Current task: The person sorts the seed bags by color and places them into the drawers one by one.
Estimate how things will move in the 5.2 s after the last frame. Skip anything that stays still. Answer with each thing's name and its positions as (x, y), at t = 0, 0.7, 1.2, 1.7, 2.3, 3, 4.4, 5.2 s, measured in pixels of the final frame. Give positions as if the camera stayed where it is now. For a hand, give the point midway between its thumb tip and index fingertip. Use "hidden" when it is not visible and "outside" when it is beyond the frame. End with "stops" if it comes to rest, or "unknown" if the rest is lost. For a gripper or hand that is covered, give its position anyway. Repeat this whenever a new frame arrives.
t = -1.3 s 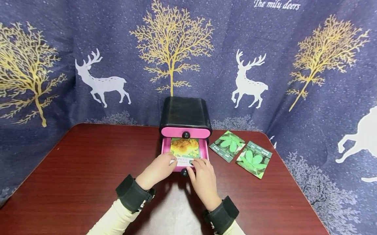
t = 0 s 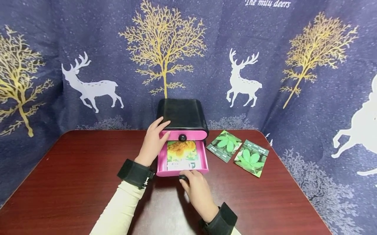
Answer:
pink drawer with black knob: (182, 161) (182, 154) (182, 150) (183, 145) stops
pink drawer with black knob: hidden hidden hidden (173, 155) (179, 155) (179, 162) (169, 168) (169, 168)
yellow flower seed packet: (182, 155) (182, 148) (181, 143) hidden hidden hidden hidden hidden
right hand: (179, 178) (179, 163) (177, 154) (178, 149) (177, 159) (178, 170) (243, 160) unknown

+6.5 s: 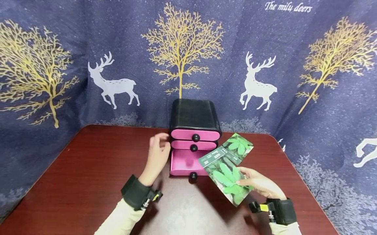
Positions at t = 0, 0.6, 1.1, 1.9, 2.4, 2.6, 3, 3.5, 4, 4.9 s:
green leaf seed packet: (226, 176) (208, 175) (202, 169) (194, 159) stops
left hand: (170, 140) (196, 175) (192, 170) (184, 160) (184, 161) (185, 163) (185, 164) (190, 169) (193, 177) (196, 176)
right hand: (236, 175) (216, 174) (211, 170) (204, 162) (200, 166) (200, 168) (200, 168) (203, 163) (240, 156) (239, 151)

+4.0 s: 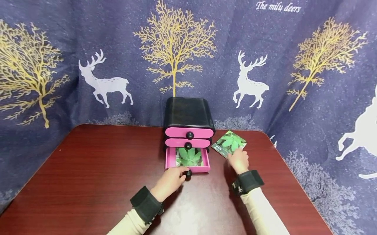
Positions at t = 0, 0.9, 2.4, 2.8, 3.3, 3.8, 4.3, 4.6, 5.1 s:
green leaf seed packet: (229, 144) (228, 143) (231, 166) (219, 170) (203, 171) (194, 160) (189, 157) stops
left hand: (187, 175) (190, 174) (190, 173) (191, 170) (195, 172) (182, 160) stops
right hand: (233, 153) (232, 149) (241, 168) (227, 174) (210, 170) (200, 164) (194, 157) stops

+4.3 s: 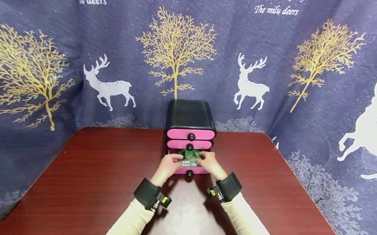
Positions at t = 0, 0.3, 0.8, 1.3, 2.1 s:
left hand: (181, 162) (180, 162) (182, 163) (173, 131) (174, 128)
right hand: (195, 158) (195, 158) (193, 160) (194, 166) (185, 176)

